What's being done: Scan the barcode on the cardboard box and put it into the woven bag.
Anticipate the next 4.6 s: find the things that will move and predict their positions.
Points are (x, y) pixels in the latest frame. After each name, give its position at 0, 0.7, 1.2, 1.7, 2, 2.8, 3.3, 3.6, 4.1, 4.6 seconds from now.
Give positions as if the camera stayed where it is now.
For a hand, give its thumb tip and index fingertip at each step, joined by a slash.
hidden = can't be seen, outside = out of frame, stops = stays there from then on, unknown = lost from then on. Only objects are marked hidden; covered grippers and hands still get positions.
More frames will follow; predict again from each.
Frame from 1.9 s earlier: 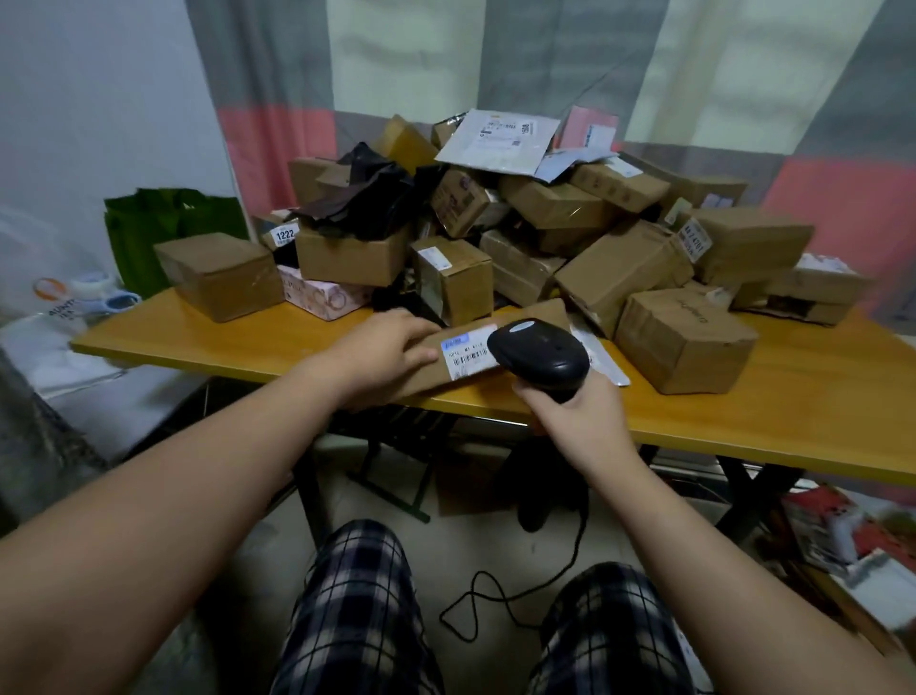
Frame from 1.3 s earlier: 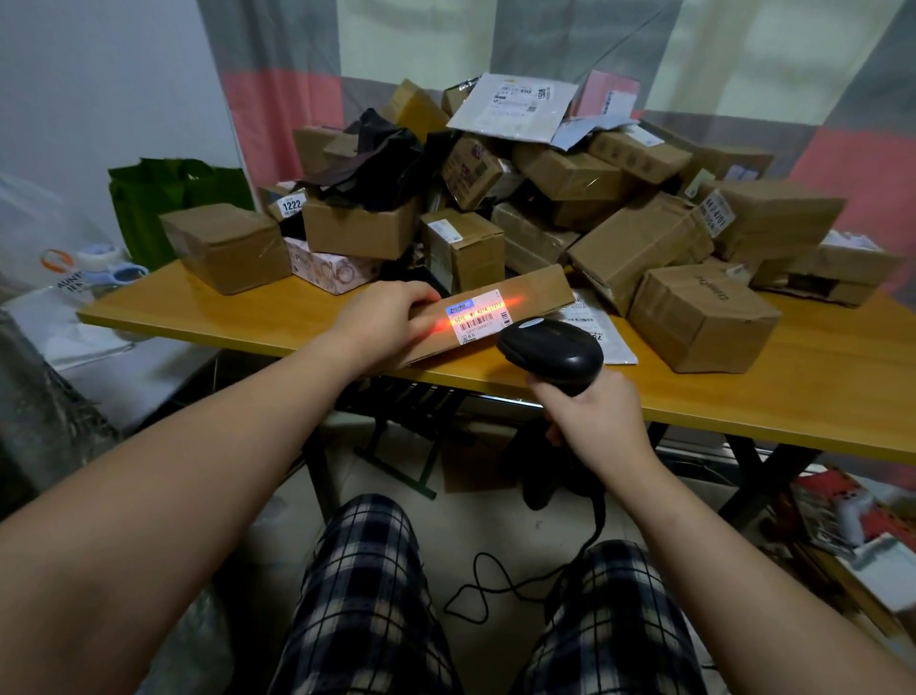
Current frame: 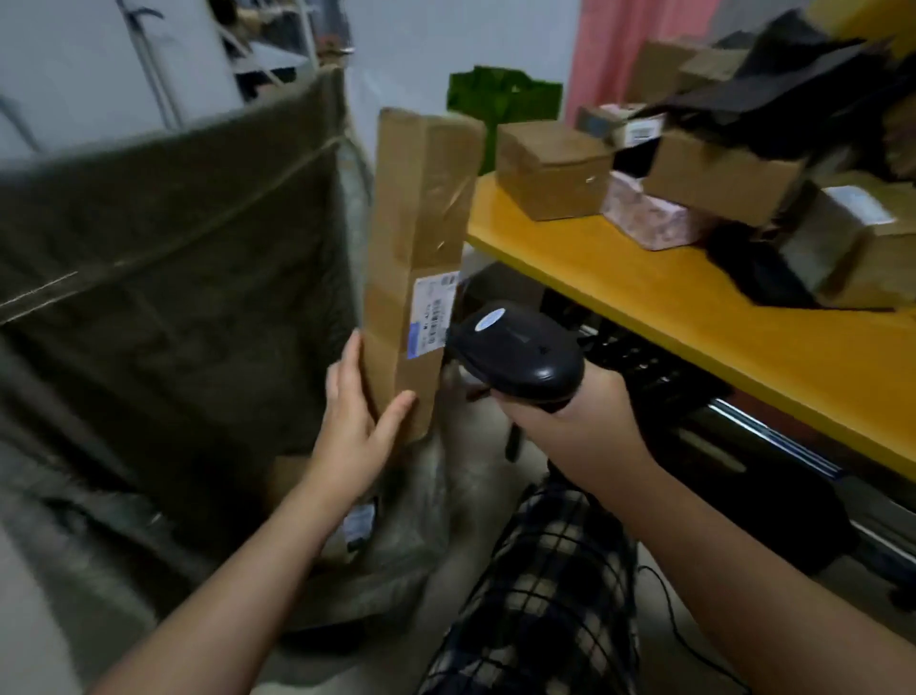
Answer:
black barcode scanner: (518, 355) (395, 395) (495, 360) outside outside outside outside outside outside (639, 352)
long narrow cardboard box: (415, 275) (319, 418) hidden hidden hidden hidden hidden hidden hidden hidden
white mailer with blue logo: outside outside outside outside outside outside outside outside outside (520, 323)
left hand: (408, 391)/(358, 324) (309, 455)/(291, 419) (414, 376)/(400, 349) (843, 388)/(833, 339) outside outside outside outside outside (480, 329)/(486, 327)
right hand: (492, 393)/(507, 378) (382, 417)/(399, 415) (474, 379)/(491, 378) outside outside outside outside outside outside (602, 379)/(617, 362)

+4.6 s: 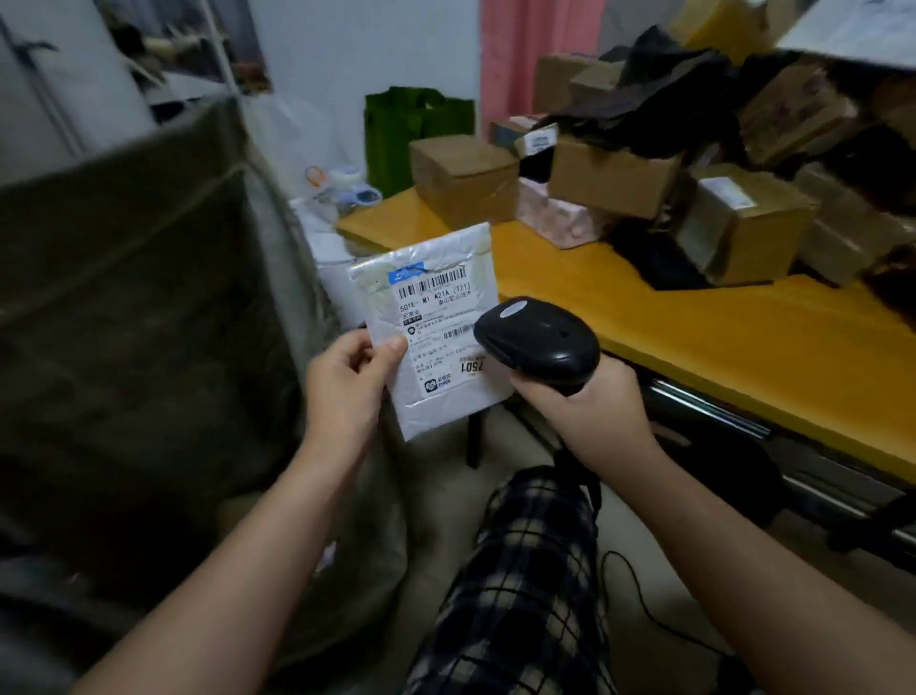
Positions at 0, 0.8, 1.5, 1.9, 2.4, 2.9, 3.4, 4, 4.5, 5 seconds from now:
black barcode scanner: (540, 344) (352, 405) (480, 372) (831, 347) outside outside outside outside outside outside
white mailer with blue logo: (432, 330) (265, 414) (291, 448) stops
cardboard box with large white label: outside outside outside outside outside outside (833, 344) (841, 336) (777, 302) (767, 293)
left hand: (398, 340)/(402, 337) (247, 419)/(247, 422) (401, 382)/(390, 359) (673, 339)/(665, 304) outside outside (809, 258)/(791, 256) (839, 361)/(798, 290) (803, 332)/(768, 197) (791, 314)/(754, 192)
right hand: (508, 374)/(523, 356) (342, 427)/(360, 425) (459, 396)/(472, 377) (777, 365)/(802, 361) outside outside outside outside outside outside

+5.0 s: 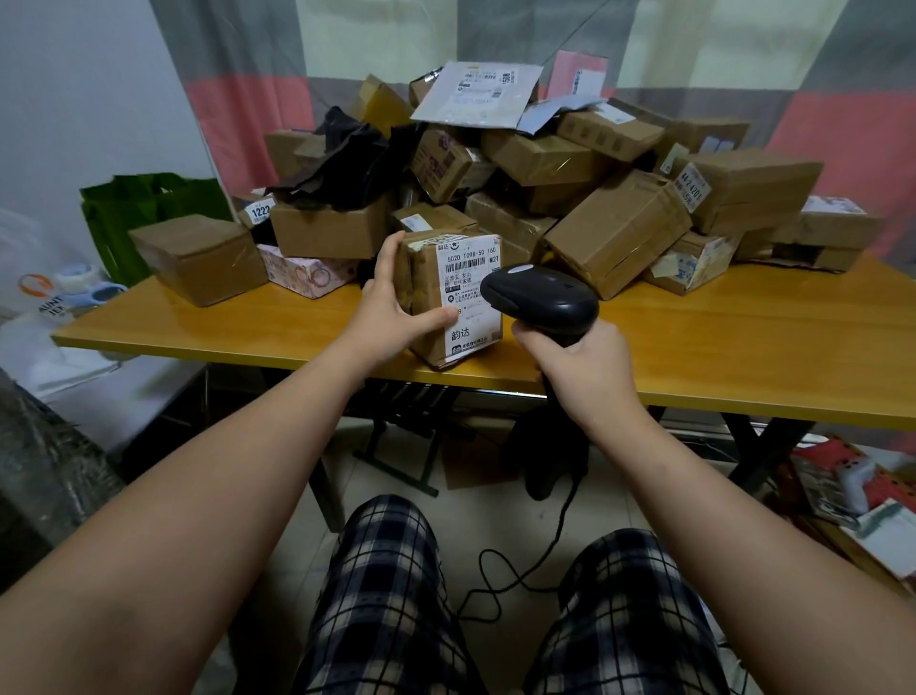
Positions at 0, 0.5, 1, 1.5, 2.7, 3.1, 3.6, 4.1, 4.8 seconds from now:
black barcode scanner: (541, 302) (449, 321) (123, 493) (120, 549) (528, 270) (520, 221) (512, 215) (534, 233) (503, 267)
cardboard box with large white label: (451, 297) (358, 322) outside outside hidden hidden hidden hidden hidden
small cardboard box with yellowish label: (432, 221) (432, 221) (432, 221) (432, 221) (432, 221) (441, 245) (456, 256) (462, 279) (411, 283)
left hand: (455, 309)/(402, 228) (391, 350)/(317, 258) (18, 620)/outside (67, 688)/outside (432, 311)/(415, 271) (448, 242)/(432, 215) (435, 250)/(429, 230) (441, 257)/(421, 236) (395, 304)/(372, 255)
right hand: (513, 325)/(522, 319) (422, 357)/(430, 329) (111, 544)/(118, 508) (97, 580)/(128, 533) (499, 288)/(511, 279) (495, 227)/(503, 226) (471, 222)/(495, 212) (487, 251)/(517, 231) (484, 286)/(496, 296)

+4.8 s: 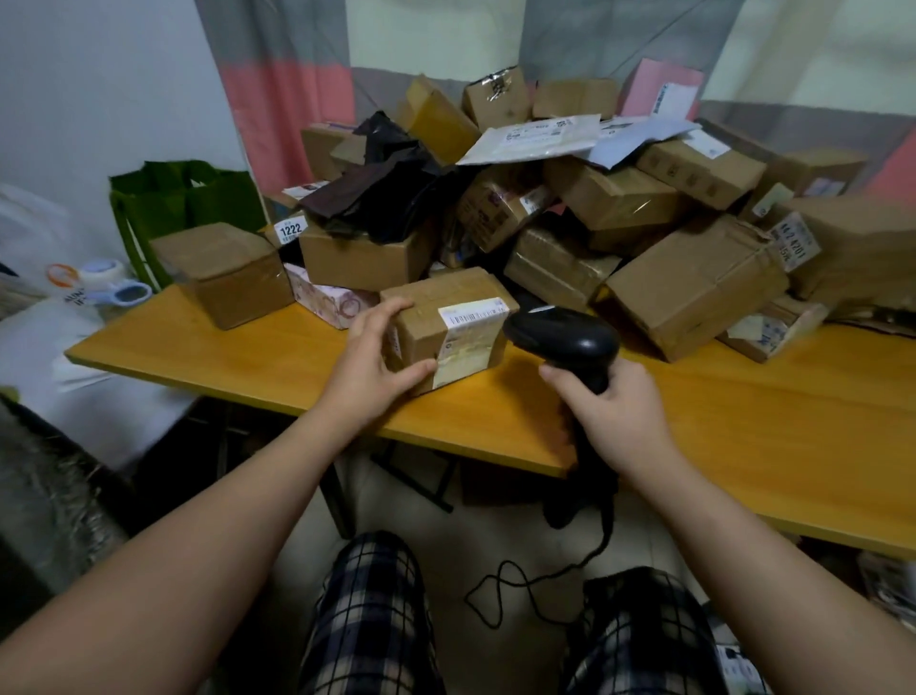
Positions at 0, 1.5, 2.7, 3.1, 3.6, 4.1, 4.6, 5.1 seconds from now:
black barcode scanner: (565, 344) (435, 373) (144, 554) (269, 469) (596, 281) (693, 149) (711, 183) (791, 210)
small cardboard box with yellowish label: (449, 328) (361, 347) outside hidden hidden hidden hidden hidden
white mailer with yellow logo: (531, 140) (531, 140) (531, 140) (531, 140) (531, 140) (522, 132) (550, 136) (611, 147)
pale lavender plastic mailer: (635, 139) (635, 139) (635, 139) (635, 139) (635, 139) (635, 139) (668, 127) (733, 169)
left hand: (431, 358)/(410, 298) (370, 425)/(318, 343) (55, 646)/(19, 631) (180, 519)/(161, 478) (481, 298)/(470, 248) (634, 176)/(612, 115) (591, 155)/(612, 144) (612, 258)/(653, 208)
right hand: (540, 365)/(553, 377) (412, 418)/(421, 399) (127, 605)/(134, 579) (239, 505)/(263, 476) (564, 295)/(573, 294) (651, 152)/(657, 143) (654, 186)/(686, 185) (741, 207)/(742, 207)

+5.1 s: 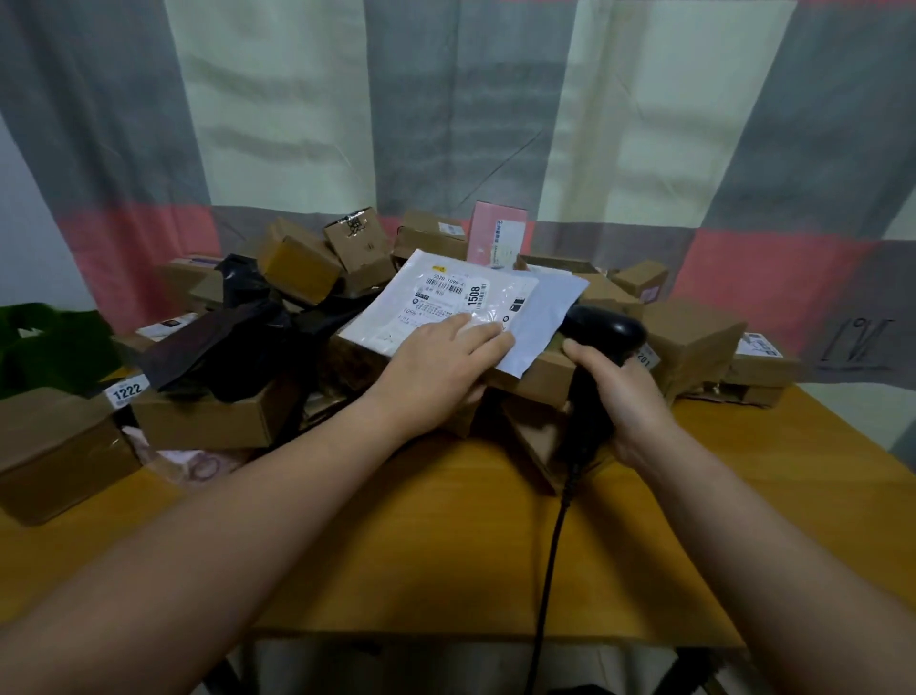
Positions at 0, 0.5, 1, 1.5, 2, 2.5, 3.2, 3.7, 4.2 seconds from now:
black barcode scanner: (601, 338) (604, 446) (508, 501) (411, 543) (410, 618) (366, 636) outside outside outside
white mailer with yellow logo: (437, 305) (332, 430) (314, 544) (315, 535) (289, 563) (274, 566) outside outside outside
pale lavender plastic mailer: (544, 315) (467, 422) (412, 537) (370, 554) (370, 554) (370, 554) (370, 554) hidden hidden
left hand: (466, 392)/(492, 344) (406, 492)/(428, 427) (431, 608)/(418, 517) (290, 568)/(225, 541) (222, 616)/(235, 621) (213, 618)/(220, 621) outside outside outside
right hand: (561, 341)/(567, 334) (560, 461)/(582, 429) (477, 553)/(488, 502) (394, 597)/(398, 561) (366, 667)/(373, 647) outside/(353, 666) outside outside outside

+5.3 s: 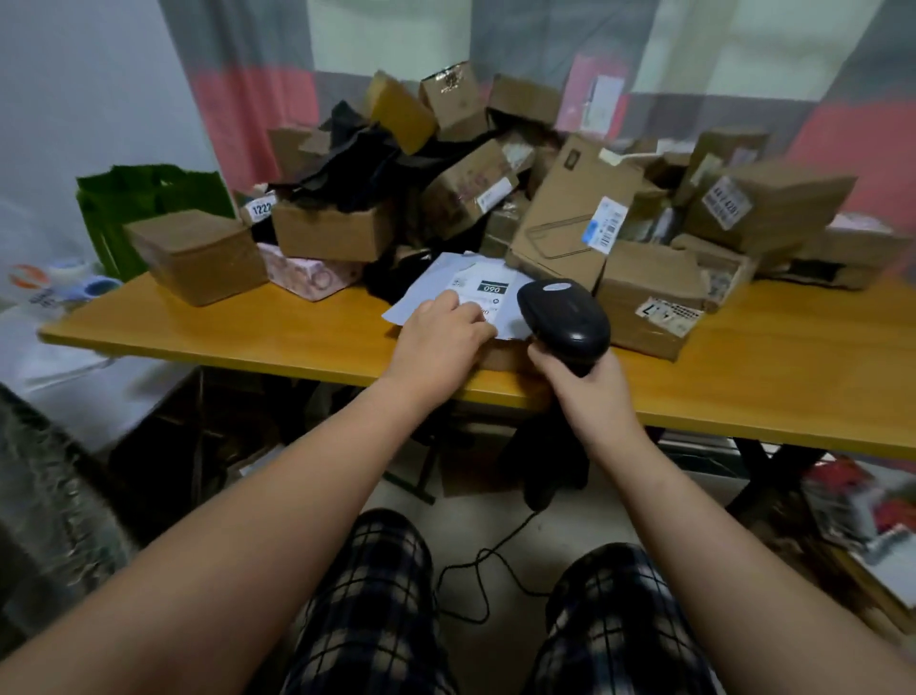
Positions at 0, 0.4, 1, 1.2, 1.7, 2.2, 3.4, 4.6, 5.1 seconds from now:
black barcode scanner: (565, 324) (535, 323) (494, 262) (494, 263) (493, 272) (457, 305) (45, 548) (112, 485) (141, 433)
pale lavender plastic mailer: (468, 294) (423, 314) (368, 285) (379, 312) (383, 374) (380, 301) outside outside outside
large gray-green woven bag: (43, 509) (43, 509) (43, 509) (43, 509) (43, 509) (43, 509) (43, 509) outside outside
left hand: (487, 332)/(495, 319) (384, 297)/(388, 335) (352, 173)/(342, 156) (355, 191)/(340, 174) (374, 291)/(371, 294) (355, 232)/(352, 232) outside outside outside
right hand: (528, 345)/(542, 323) (501, 344)/(521, 321) (455, 299)/(478, 251) (453, 307)/(468, 263) (454, 312)/(478, 273) (424, 336)/(439, 311) (34, 611)/(48, 575) (115, 523)/(115, 504) (157, 478)/(138, 442)

